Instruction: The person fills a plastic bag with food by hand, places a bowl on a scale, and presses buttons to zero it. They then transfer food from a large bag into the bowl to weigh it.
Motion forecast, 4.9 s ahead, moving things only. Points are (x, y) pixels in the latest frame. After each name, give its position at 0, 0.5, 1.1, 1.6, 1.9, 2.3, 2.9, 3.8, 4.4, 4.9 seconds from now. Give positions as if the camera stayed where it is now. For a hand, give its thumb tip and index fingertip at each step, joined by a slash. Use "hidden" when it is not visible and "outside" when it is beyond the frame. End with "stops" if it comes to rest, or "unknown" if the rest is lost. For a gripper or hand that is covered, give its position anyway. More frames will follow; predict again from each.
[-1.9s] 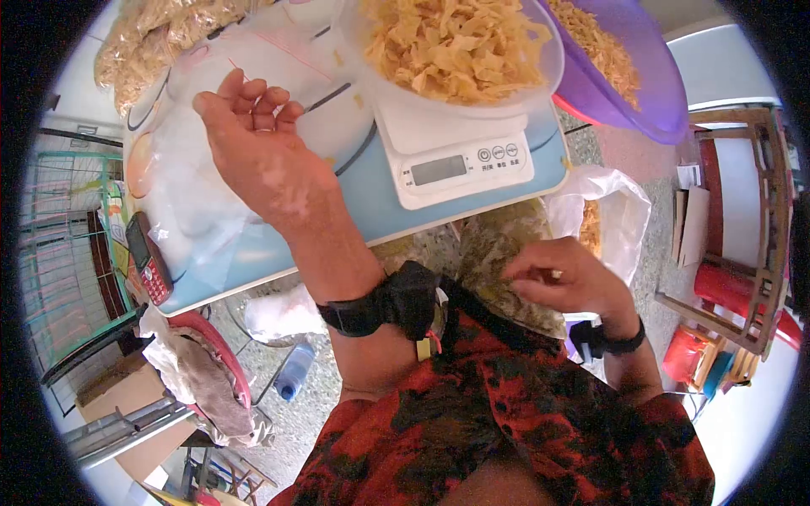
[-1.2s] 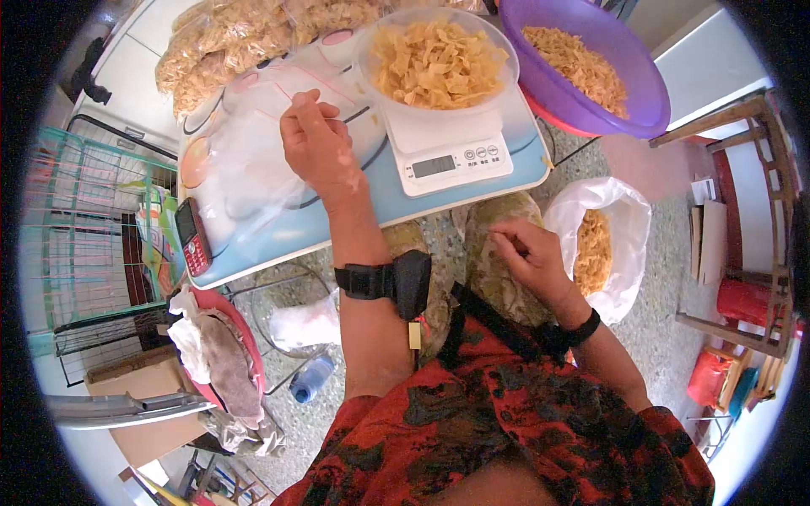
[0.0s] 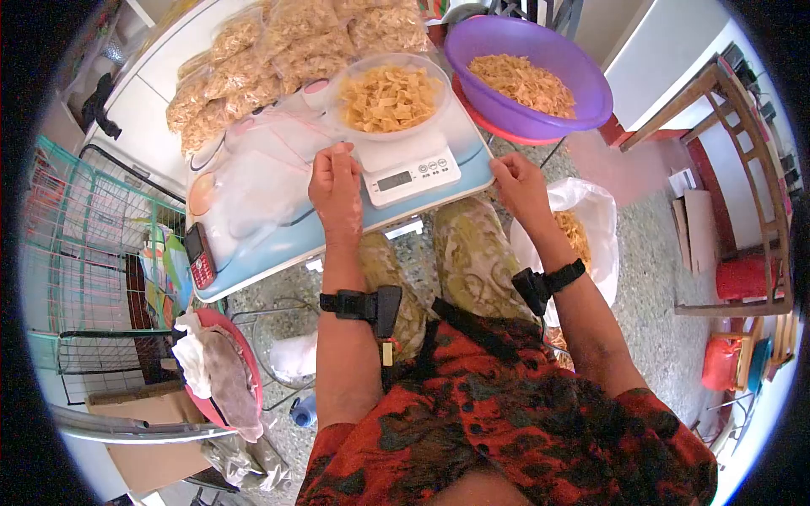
left hand: (340, 145)/(351, 149) (340, 145)/(353, 148) (340, 146)/(352, 149) (326, 147)/(337, 145) (324, 151)/(327, 145) (320, 146)/(321, 144) (332, 126)/(326, 118) (323, 188)/(318, 184) (338, 204)/(331, 207) (317, 154)/(311, 160)
right hand: (493, 162)/(496, 171) (502, 145)/(508, 149) (409, 80)/(399, 62) (414, 90)/(405, 82) (475, 119)/(470, 115) (463, 129)/(460, 124) (456, 132)/(453, 128) stops

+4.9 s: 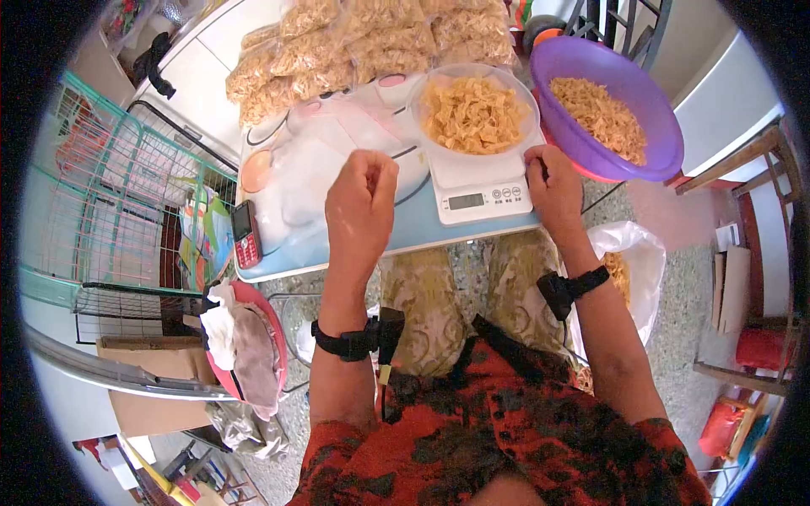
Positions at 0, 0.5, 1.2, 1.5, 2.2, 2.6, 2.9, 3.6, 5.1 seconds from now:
clear plastic zip bag: (314, 162) (314, 162) (314, 162) (314, 162) (314, 162) (314, 162) (314, 171) (315, 169) (343, 164)
left hand: (394, 165)/(386, 168) (412, 119)/(400, 96) (385, 171)/(377, 155) (385, 180)/(378, 167) (381, 179)/(373, 169) (379, 179)/(372, 170) (379, 177)/(371, 170) (360, 182)/(353, 173) (293, 201)/(293, 204)

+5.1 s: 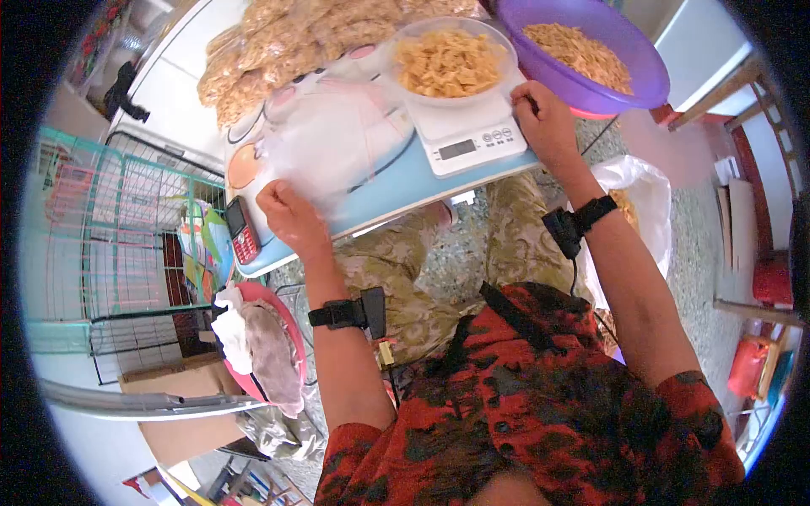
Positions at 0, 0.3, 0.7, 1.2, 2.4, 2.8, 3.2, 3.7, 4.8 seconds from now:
clear plastic zip bag: (327, 142) (321, 142) (322, 141) (320, 142) (323, 146) (322, 144) (324, 137) (330, 140) (348, 143)
left hand: (280, 182)/(281, 186) (284, 179)/(285, 185) (282, 179)/(284, 185) (285, 180)/(286, 185) (285, 180)/(286, 184) (269, 176)/(270, 178) (305, 138)/(304, 142) (338, 138)/(337, 142) (377, 147)/(371, 140)

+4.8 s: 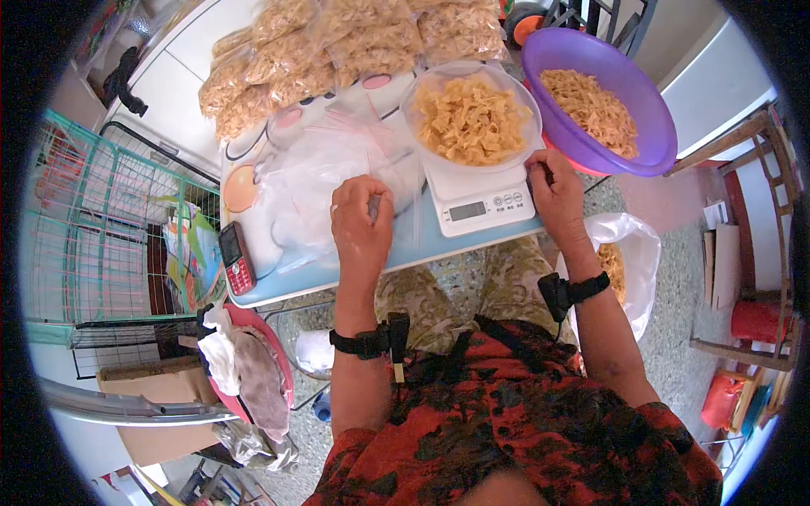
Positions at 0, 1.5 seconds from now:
clear plastic zip bag: (352, 177) (319, 176)
left hand: (388, 199)/(383, 192) (342, 196)/(341, 193)

